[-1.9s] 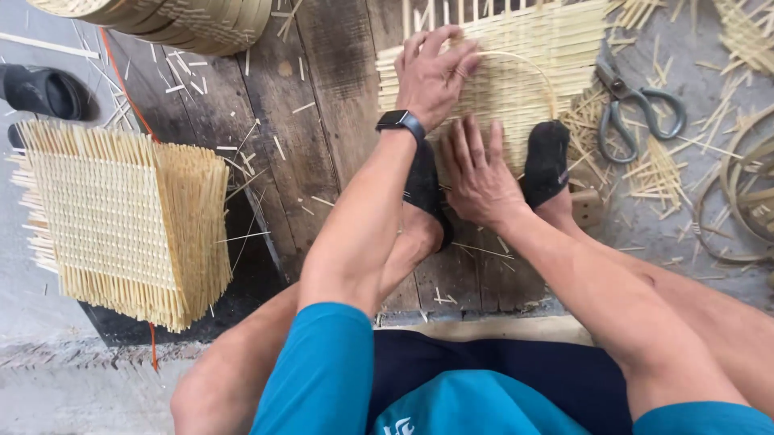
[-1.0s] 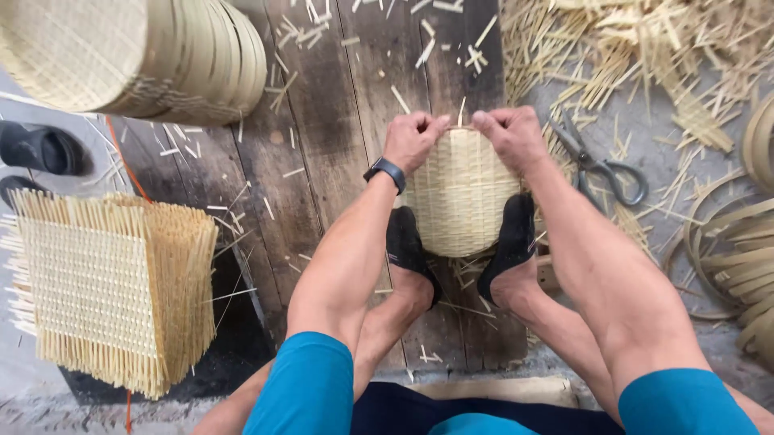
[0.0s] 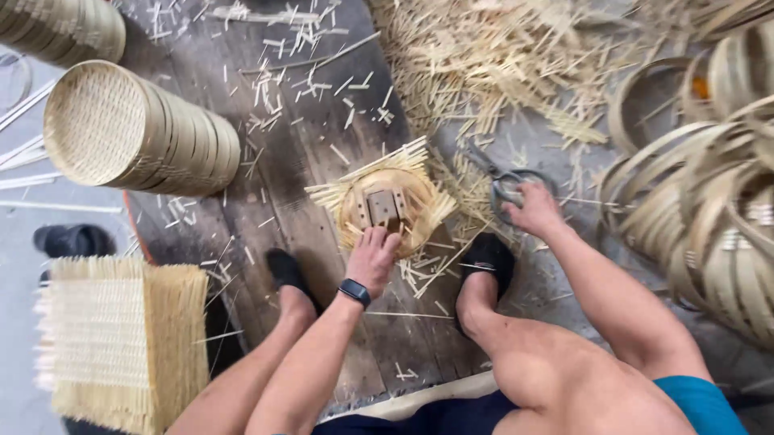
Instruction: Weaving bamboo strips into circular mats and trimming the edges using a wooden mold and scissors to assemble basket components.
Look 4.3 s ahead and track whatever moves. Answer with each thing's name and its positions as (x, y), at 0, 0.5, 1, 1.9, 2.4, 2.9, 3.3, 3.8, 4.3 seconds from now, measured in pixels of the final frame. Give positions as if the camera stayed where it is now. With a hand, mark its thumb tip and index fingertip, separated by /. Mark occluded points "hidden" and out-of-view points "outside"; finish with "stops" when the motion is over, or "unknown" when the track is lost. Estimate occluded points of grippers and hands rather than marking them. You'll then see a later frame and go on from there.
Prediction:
woven bamboo mat: (385, 205) (392, 161) (392, 161) (392, 161) (392, 161) (414, 204) (404, 210) (408, 211) (411, 217)
bamboo rim hoop: (388, 211) (395, 164) (395, 164) (395, 164) (395, 164) (409, 208) (402, 211) (404, 214) (408, 217)
round wooden mold: (387, 210) (393, 166) (393, 166) (393, 166) (393, 166) (408, 209) (403, 210) (406, 214) (411, 217)
large metal scissors: (505, 181) (505, 177) (507, 166) (547, 165) (528, 190) (528, 203) (459, 222) (486, 209) (471, 196)
left hand: (391, 257)/(397, 239) (338, 157)/(317, 140) (352, 169)/(331, 153) (314, 191)/(298, 175) (321, 189)/(303, 174) (429, 225)/(376, 193) (420, 232)/(389, 182) (420, 230)/(405, 179) (405, 237)/(410, 183)
right hand: (504, 207)/(515, 192) (511, 205)/(533, 177) (519, 192)/(538, 169) (553, 197)/(574, 166) (531, 224)/(547, 214) (515, 216)/(542, 212) (451, 220)/(466, 234) (487, 219)/(512, 203) (494, 200)/(501, 182)

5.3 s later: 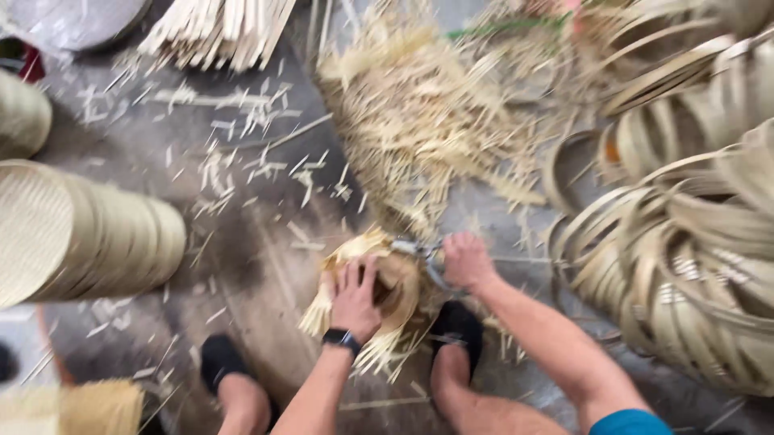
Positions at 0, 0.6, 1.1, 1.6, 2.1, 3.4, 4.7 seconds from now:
woven bamboo mat: (366, 294) (364, 275) (361, 280) (357, 282) (364, 287) (355, 279) (375, 290)
bamboo rim hoop: (371, 294) (367, 279) (362, 285) (360, 286) (368, 291) (357, 283) (375, 289)
round wooden mold: (376, 291) (370, 280) (366, 285) (362, 285) (368, 293) (358, 282) (376, 290)
large metal scissors: (429, 255) (439, 251) (449, 255) (431, 258) (432, 268) (414, 242) (439, 244)
left hand: (377, 309)/(373, 252) (396, 293)/(376, 254) (380, 308)/(387, 274) (395, 284)/(339, 252) (399, 307)/(364, 264) (396, 280)/(345, 245) (386, 305)/(393, 262)
right hand: (450, 265)/(450, 246) (456, 255)/(459, 247) (459, 259)/(462, 244) (446, 263)/(453, 242) (444, 277)/(440, 247) (431, 249)/(438, 230) (453, 248)/(454, 230)

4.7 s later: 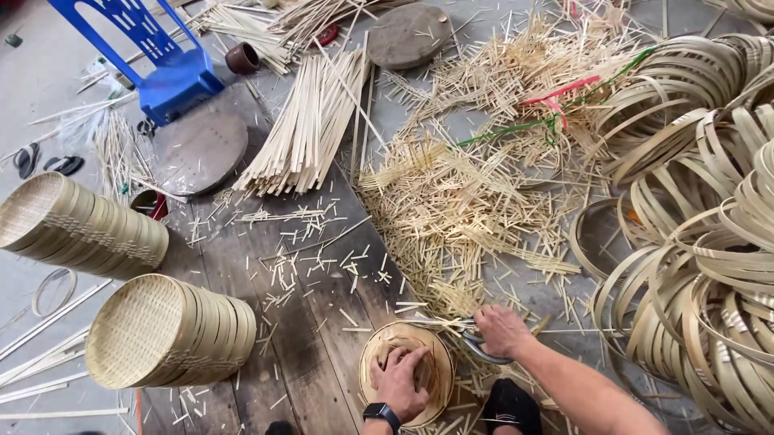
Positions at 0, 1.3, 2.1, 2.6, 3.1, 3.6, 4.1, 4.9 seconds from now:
woven bamboo mat: (406, 372) (406, 378) (426, 382) (418, 379) (416, 386) (411, 357) (400, 343) (410, 349)
bamboo rim hoop: (406, 372) (406, 378) (426, 382) (418, 379) (416, 386) (411, 357) (400, 343) (410, 349)
round wooden mold: (408, 372) (405, 380) (425, 385) (415, 381) (412, 385) (407, 355) (412, 343) (423, 350)
large metal scissors: (469, 331) (503, 318) stops
left hand: (420, 394)/(426, 349) (390, 329)/(382, 327) (420, 326)/(417, 327) (377, 352)/(372, 352) (372, 384)/(369, 383) (402, 397)/(404, 395) (389, 388)/(377, 371) (383, 342)/(388, 337)
right hand: (486, 338)/(485, 320) (525, 98)/(559, 74) (458, 355)/(462, 356) (458, 373)/(463, 379) (454, 366)/(458, 372) (452, 365)/(452, 371) (422, 370)/(438, 329) (421, 375)/(433, 349)

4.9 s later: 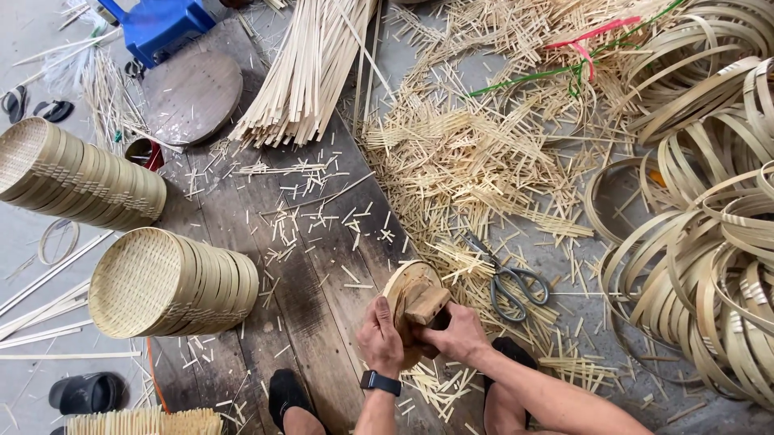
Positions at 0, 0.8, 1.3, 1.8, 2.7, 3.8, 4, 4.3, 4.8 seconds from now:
woven bamboo mat: (406, 308) (293, 331) (358, 327) (379, 324) (185, 247) (123, 268) stops
bamboo rim hoop: (406, 308) (293, 331) (358, 327) (379, 324) (185, 247) (123, 268) stops
round wooden mold: (420, 309) (406, 317) (435, 320) (402, 322) stops
woven bamboo mat: (115, 427) (115, 427) (115, 427) (115, 427) (115, 427) outside outside outside (4, 426)
left hand: (379, 302)/(384, 297) (238, 336)/(262, 341) (298, 314)/(310, 314) (330, 293)/(322, 296) (200, 314)/(206, 297) outside outside outside outside/(170, 428)
right hand: (417, 333)/(429, 309) (427, 321)/(418, 314) (465, 321)/(463, 312) (456, 347)/(458, 344) (455, 355)/(464, 356) (479, 304)/(488, 310) (451, 301)/(453, 308) (429, 332)/(433, 343) (442, 302)/(428, 313)

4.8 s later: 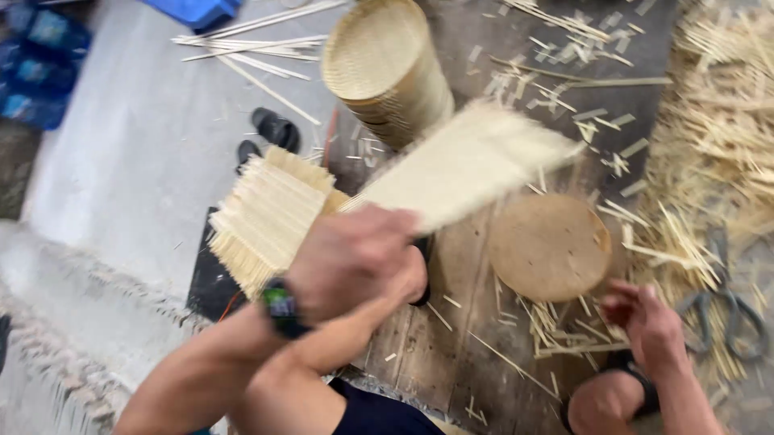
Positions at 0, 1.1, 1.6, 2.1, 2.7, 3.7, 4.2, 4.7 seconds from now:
woven bamboo mat: (466, 167) (594, 248) (595, 263) stops
bamboo rim hoop: hidden hidden hidden hidden outside (692, 406) (658, 223) (619, 233)
left hand: (397, 242)/(408, 224) (489, 230)/(485, 220) (448, 194)/(424, 179) (557, 216)/(546, 184) (673, 278)/(682, 292) (631, 218)/(624, 298) (531, 189)/(554, 210) (526, 188)/(536, 205)
right hand: (653, 288)/(618, 283) (694, 278)/(717, 273) unknown

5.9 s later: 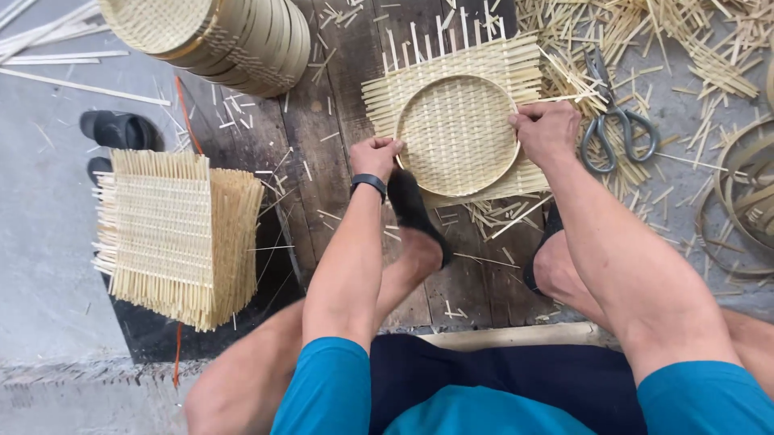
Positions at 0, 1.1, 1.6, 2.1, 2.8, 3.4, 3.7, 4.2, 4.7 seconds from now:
woven bamboo mat: (457, 123) (469, 94) (460, 106) (457, 104) (459, 124) (447, 122) (445, 127) (448, 132) (448, 124)
bamboo rim hoop: (458, 135) (469, 120) (461, 122) (458, 119) (458, 133) (448, 133) (449, 136) (450, 141) (448, 133)
left hand: (399, 145)/(393, 146) (444, 73)/(443, 65) (444, 71)/(442, 71) (439, 68)/(437, 71) (441, 70)/(429, 91) (393, 119)/(379, 118) (390, 124)/(386, 131) (394, 121)/(390, 120) (388, 119)/(391, 122)
right hand: (511, 120)/(518, 113) (435, 184)/(430, 136) (456, 82)/(454, 66) (461, 65)/(461, 66) (472, 75)/(471, 82) (395, 92)/(413, 95) (388, 98)/(408, 96) (397, 119)/(404, 105) (390, 94)/(406, 92)

